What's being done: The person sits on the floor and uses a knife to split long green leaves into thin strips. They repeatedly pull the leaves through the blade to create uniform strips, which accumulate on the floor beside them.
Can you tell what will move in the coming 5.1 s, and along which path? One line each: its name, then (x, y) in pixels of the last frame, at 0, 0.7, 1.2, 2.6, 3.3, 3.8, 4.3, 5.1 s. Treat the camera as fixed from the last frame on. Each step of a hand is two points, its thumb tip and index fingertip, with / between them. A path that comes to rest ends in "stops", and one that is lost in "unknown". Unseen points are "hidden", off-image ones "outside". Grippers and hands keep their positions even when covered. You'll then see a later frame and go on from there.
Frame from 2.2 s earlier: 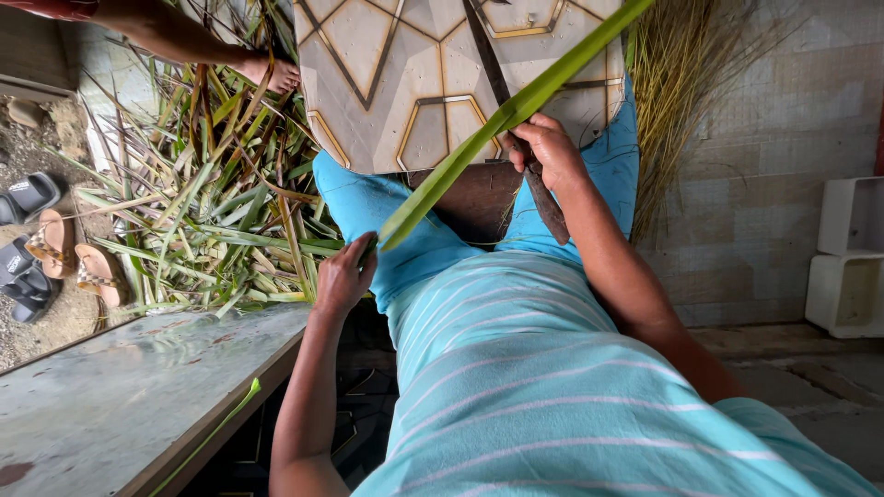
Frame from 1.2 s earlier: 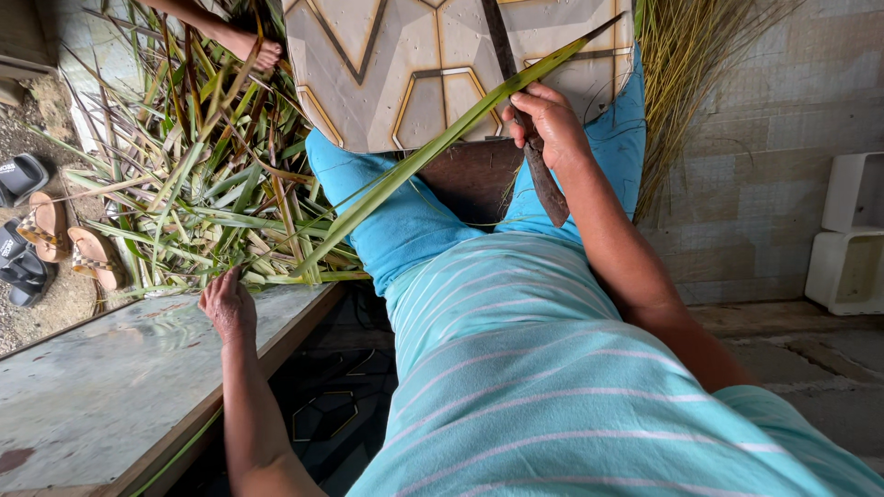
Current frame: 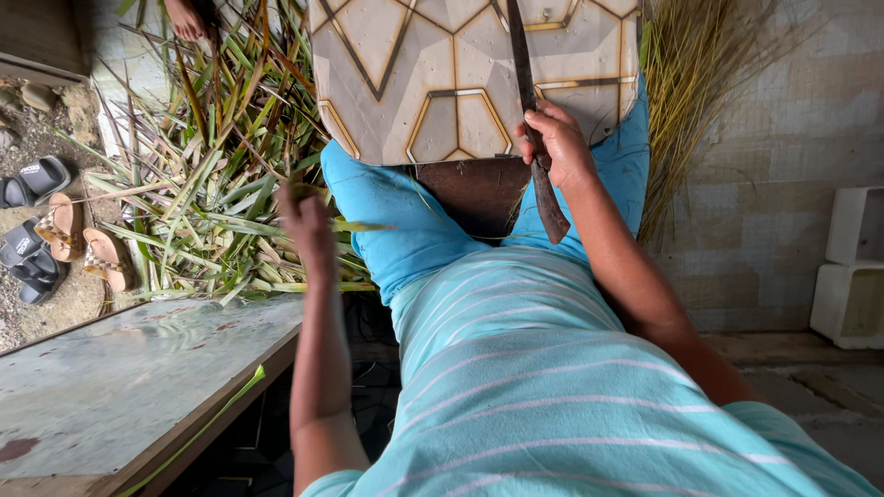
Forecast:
long knife with dark wooden handle: (529, 110) (532, 115) (530, 119) (551, 121) (537, 108) (536, 126) (584, 129) (554, 129)
long green palm leaf: (345, 225) (512, 88) (520, 123) (448, 99) (443, 92) (426, 81) (444, 77) (462, 104)
short green leaf piece: hidden hidden hidden hidden (233, 199) (485, 107) (564, 94) (557, 100)
left hand: (318, 198)/(307, 173) (483, 137)/(484, 124) (509, 134)/(511, 106) (276, 237)/(280, 230) (225, 212)/(217, 205) (482, 115)/(484, 101) (483, 153)/(471, 125) (492, 174)/(497, 169)
right hand: (523, 110)/(527, 103) (531, 116)/(520, 109) (525, 119)/(523, 124) (541, 103)/(545, 107) (533, 105)/(526, 102) (532, 118)/(527, 86) (578, 103)/(571, 103) (549, 125)/(535, 114)

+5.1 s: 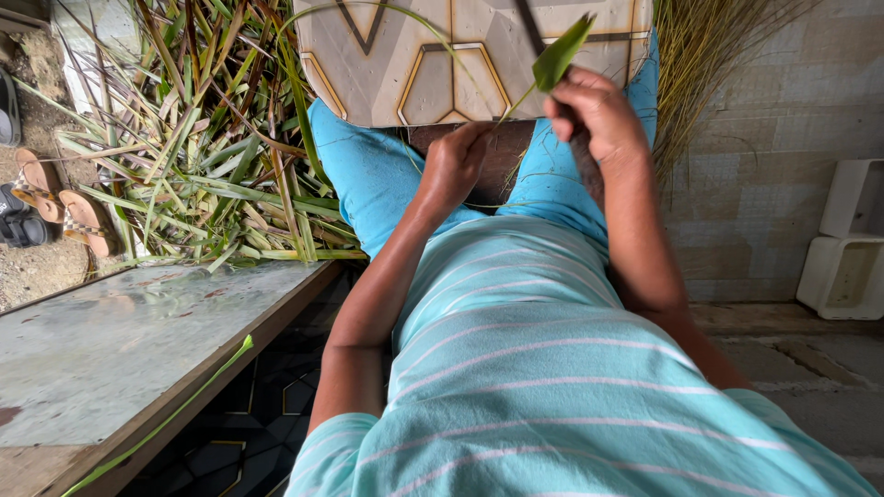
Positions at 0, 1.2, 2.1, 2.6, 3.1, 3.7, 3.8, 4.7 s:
long knife with dark wooden handle: (555, 90) (540, 79) (732, 177) (704, 153) (658, 151) (643, 119) (638, 117) (621, 96)
long green palm leaf: (456, 59) (446, 186) (741, 151) hidden hidden hidden hidden hidden
short green leaf piece: (559, 58) (573, 173) (573, 173) (573, 173) (566, 182) (214, 141) hidden hidden
left hand: (488, 139)/(493, 133) (415, 213)/(420, 211) (308, 144)/(311, 142) (228, 164)/(208, 177) (542, 176)/(552, 150) (262, 155)/(250, 171) (255, 175)/(253, 198) (454, 111)/(467, 115)
right hand: (551, 85)/(535, 73) (536, 97)/(529, 86) (733, 162)/(734, 163) (705, 139)/(692, 133) (672, 114)/(669, 114) (646, 98)/(649, 98) (642, 96)/(645, 95) (615, 84)/(623, 79)

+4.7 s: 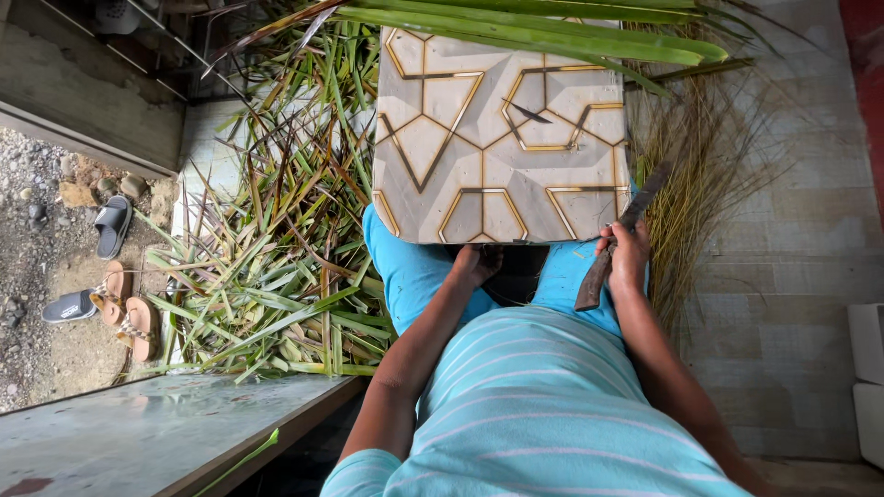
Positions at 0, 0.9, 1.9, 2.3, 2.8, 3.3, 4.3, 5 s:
left hand: (484, 240)/(494, 243) (480, 244)/(483, 253) (477, 245)/(480, 245) (468, 242)/(478, 249) (463, 247)/(476, 247) (476, 246)/(479, 244) (462, 247)/(476, 246) (463, 246)/(475, 245)

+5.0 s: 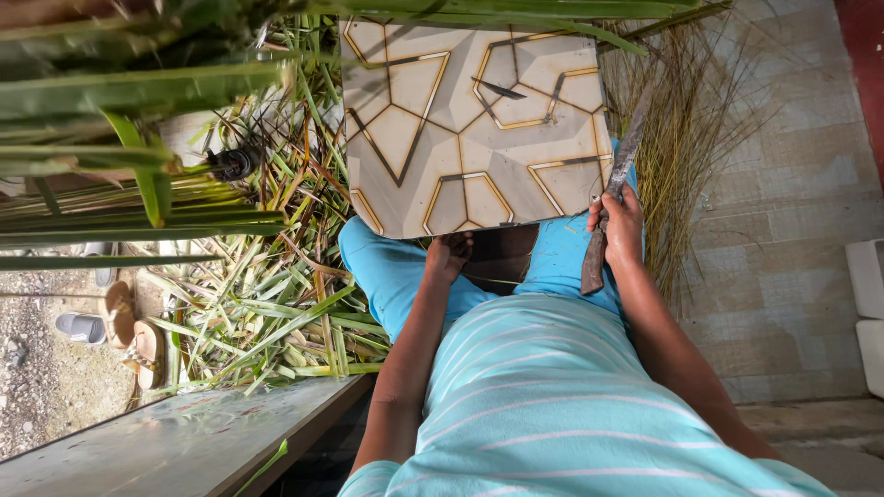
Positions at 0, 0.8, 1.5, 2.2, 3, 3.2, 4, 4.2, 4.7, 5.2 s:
long knife with dark wooden handle: (615, 188) (615, 187) (612, 193) (608, 202) (609, 211) (604, 213) (614, 206) stops
broad green palm leaf: hidden hidden (409, 216) (409, 216) (225, 176) (587, 84) (551, 84) (546, 108) stops
left hand: (453, 232)/(464, 229) (459, 235)/(467, 231) (461, 233)/(468, 230) (443, 258)/(435, 250) (384, 143)/(304, 138) (537, 137)/(516, 93) (527, 88)/(525, 86) (501, 141)/(484, 128) (372, 132)/(356, 96) (379, 126)/(389, 124)

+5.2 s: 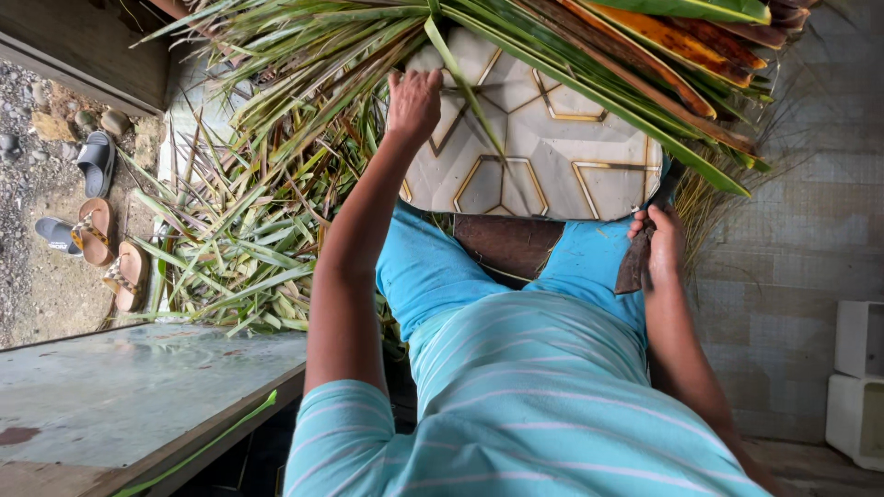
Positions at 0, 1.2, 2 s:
long knife with dark wooden handle: (648, 228) (635, 237) (720, 249)
narrow green palm leaf: hidden (423, 205) (465, 100)
left hand: (428, 87)/(439, 87) (622, 245)/(624, 239) (409, 178)/(387, 180)
right hand: (649, 206)/(652, 208) (637, 222)/(629, 235) (737, 239)/(720, 238)

